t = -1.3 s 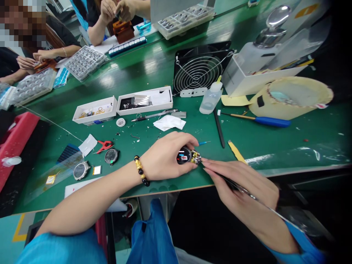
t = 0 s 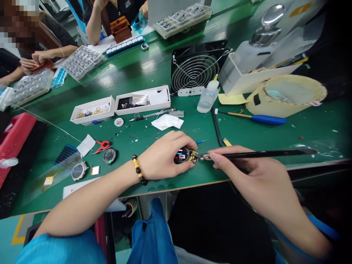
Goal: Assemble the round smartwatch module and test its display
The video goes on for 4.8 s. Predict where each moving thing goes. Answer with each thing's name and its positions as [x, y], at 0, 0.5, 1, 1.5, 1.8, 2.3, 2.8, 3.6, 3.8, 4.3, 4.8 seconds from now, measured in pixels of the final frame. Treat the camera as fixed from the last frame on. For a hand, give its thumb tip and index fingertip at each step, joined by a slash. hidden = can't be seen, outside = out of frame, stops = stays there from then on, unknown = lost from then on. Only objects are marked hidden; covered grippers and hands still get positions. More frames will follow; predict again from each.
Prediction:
black tweezers: [256, 154] [253, 149] [252, 146] [251, 144] [255, 143] [256, 144] [236, 154] [224, 162] [224, 163] [219, 162] [218, 161]
left hand: [193, 164]/[197, 153] [193, 165]/[199, 153] [194, 167]/[202, 155] [194, 175]/[194, 145] [192, 167]/[192, 146] [195, 169]/[201, 149] [194, 167]/[198, 149] [194, 167]/[197, 149] [194, 167]/[197, 149] [194, 166]/[196, 147] [192, 164]/[198, 149]
right hand: [211, 155]/[208, 159] [211, 153]/[210, 158] [210, 151]/[214, 157] [210, 149]/[212, 153] [214, 147]/[211, 149] [215, 147]/[212, 147] [219, 152]/[210, 150] [207, 160]/[202, 157] [210, 161]/[204, 154] [207, 160]/[201, 155] [212, 161]/[208, 157]

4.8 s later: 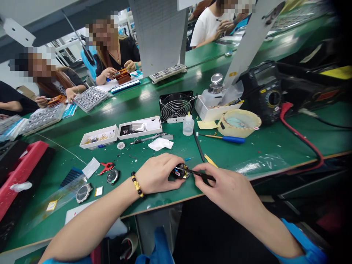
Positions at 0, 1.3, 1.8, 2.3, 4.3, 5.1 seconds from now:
round smartwatch module with display: [180, 172] [180, 167] [181, 165] [180, 165] hidden [183, 185]
black tweezers: [201, 175] [185, 149] stops
left hand: [183, 178]/[185, 165] [187, 176]/[185, 157] [184, 172]/[187, 155] [180, 171]/[186, 155] unknown
right hand: [198, 176]/[195, 172] [188, 167]/[179, 153] [188, 165]/[177, 152] [192, 164]/[181, 152] unknown

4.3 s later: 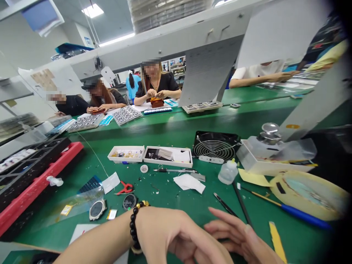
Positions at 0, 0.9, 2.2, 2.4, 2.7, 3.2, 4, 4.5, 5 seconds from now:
round smartwatch module with display: hidden [220, 260] hidden hidden hidden [202, 204] [202, 202] [206, 206] [210, 215]

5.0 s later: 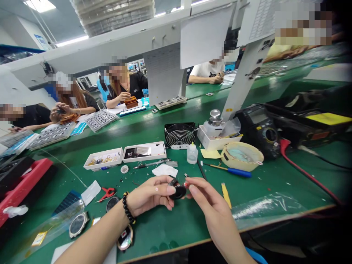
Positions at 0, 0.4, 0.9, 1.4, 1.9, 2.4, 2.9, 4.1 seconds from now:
left hand: [175, 191]/[176, 188] [176, 190]/[177, 188] [188, 213]/[177, 186] [188, 210]/[177, 184] [186, 204]/[177, 179] [183, 202]/[176, 179] [182, 200]/[178, 179] [176, 193]/[179, 180]

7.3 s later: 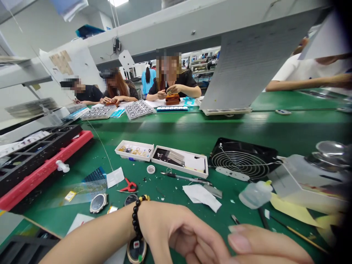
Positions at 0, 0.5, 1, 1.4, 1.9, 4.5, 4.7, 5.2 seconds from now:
round smartwatch module with display: hidden hidden [209, 256] [195, 185] [197, 191] [241, 248] [225, 224] [200, 188]

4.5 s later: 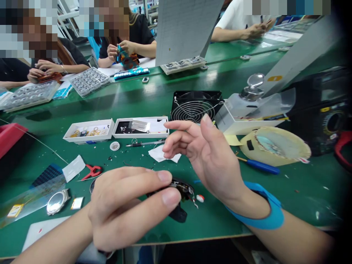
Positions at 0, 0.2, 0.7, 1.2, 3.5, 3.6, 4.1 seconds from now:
round smartwatch module with display: [179, 191] [168, 174] [151, 147] [150, 148] [133, 185] stops
rose-gold rimmed watch case: [107, 225] [107, 225] [107, 225] [107, 225] [102, 231] [103, 230] [93, 234]
right hand: [207, 110]/[166, 127] [209, 110]/[165, 128] [172, 127]/[158, 133] [172, 124]/[163, 129] unknown

